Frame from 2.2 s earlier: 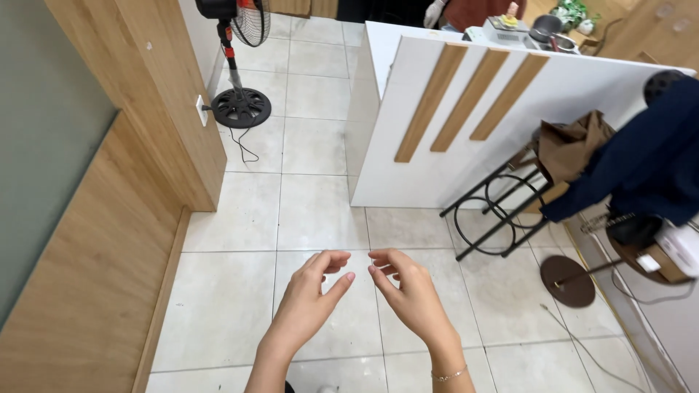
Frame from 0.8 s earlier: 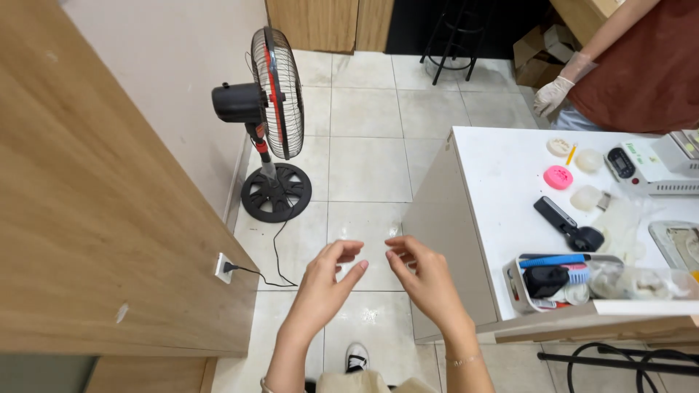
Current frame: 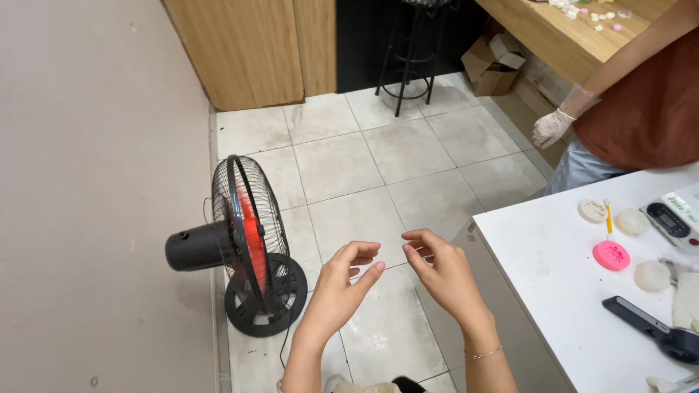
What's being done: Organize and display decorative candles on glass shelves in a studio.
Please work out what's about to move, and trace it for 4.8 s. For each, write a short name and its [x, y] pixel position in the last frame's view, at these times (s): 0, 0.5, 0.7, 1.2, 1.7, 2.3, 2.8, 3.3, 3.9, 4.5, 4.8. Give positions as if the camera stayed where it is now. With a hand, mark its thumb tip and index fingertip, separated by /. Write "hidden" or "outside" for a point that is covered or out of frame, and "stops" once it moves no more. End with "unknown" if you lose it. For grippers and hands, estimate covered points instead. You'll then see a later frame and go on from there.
left hand: [384, 262]/[379, 249] [364, 190]/[363, 184] [364, 157]/[364, 152] [385, 94]/[385, 95] [409, 46]/[412, 48] [493, 10]/[495, 14] outside outside outside outside outside
right hand: [405, 246]/[404, 238] [386, 179]/[387, 176] [384, 146]/[385, 143] [401, 94]/[402, 95] [424, 56]/[426, 58] [507, 16]/[509, 18] outside/[578, 0] outside outside [664, 19]/[671, 17] [650, 31]/[661, 28]

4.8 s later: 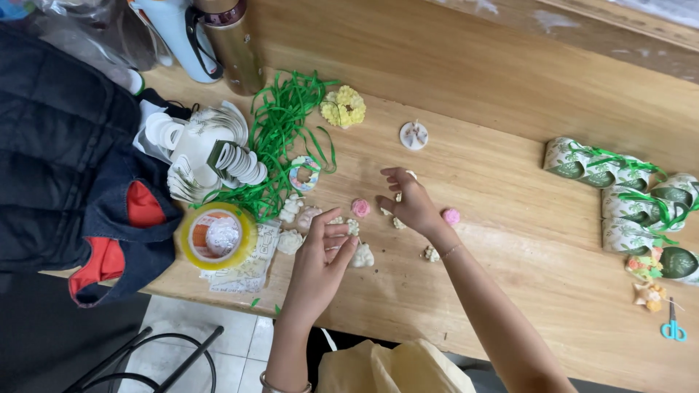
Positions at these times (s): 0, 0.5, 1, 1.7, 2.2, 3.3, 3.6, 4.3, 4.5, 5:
yellow flower-cluster candle: [343, 107] [343, 107] [368, 85] [423, 151] [318, 246] hidden hidden hidden hidden outside
left hand: [356, 240]/[341, 213] [340, 229]/[331, 212] [340, 227]/[340, 215] [352, 188]/[362, 184] [368, 243]/[321, 150] outside outside unknown
right hand: [378, 199]/[385, 172] [362, 135]/[386, 100] [364, 128]/[387, 94] [413, 188]/[423, 165] [376, 224]/[369, 157] [78, 281]/[3, 292] outside outside outside outside

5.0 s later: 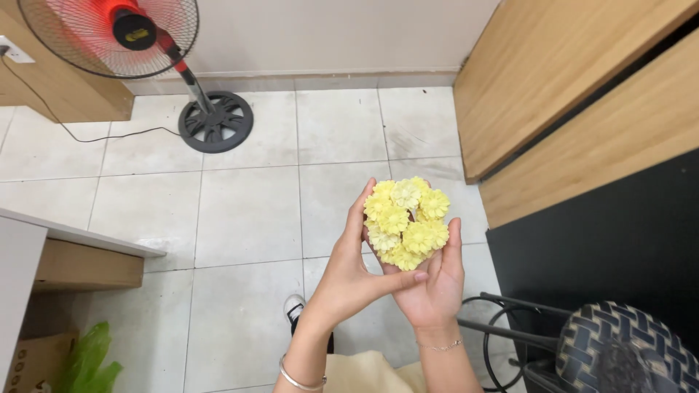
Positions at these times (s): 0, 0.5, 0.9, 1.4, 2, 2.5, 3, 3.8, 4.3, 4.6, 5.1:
yellow flower-cluster candle: [405, 222] [270, 100] [191, 36] [102, 29] outside outside outside outside outside outside outside
left hand: [424, 276]/[371, 179] [285, 130]/[232, 73] [215, 52]/[129, 19] [136, 27]/[23, 25] outside outside outside outside outside outside outside
right hand: [460, 222]/[420, 192] [311, 93]/[282, 84] [226, 23]/[193, 25] [133, 13]/[105, 29] outside outside outside outside outside outside outside

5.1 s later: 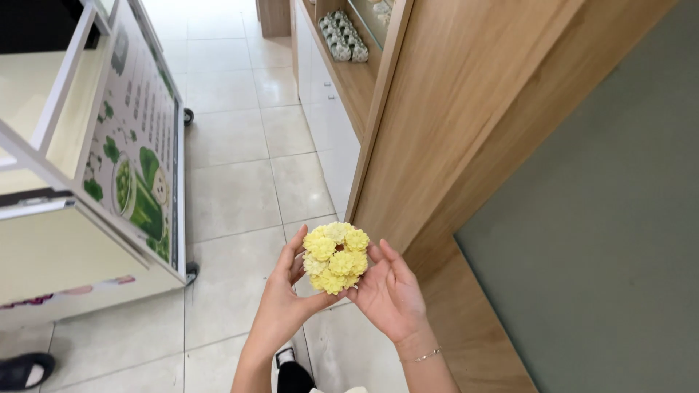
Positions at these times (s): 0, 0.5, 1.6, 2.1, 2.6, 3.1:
yellow flower-cluster candle: [335, 258] [310, 148] outside outside outside outside
left hand: [343, 294]/[304, 225] [308, 173]/[278, 120] outside outside outside outside
right hand: [386, 243]/[353, 235] [356, 144]/[331, 136] outside outside outside outside

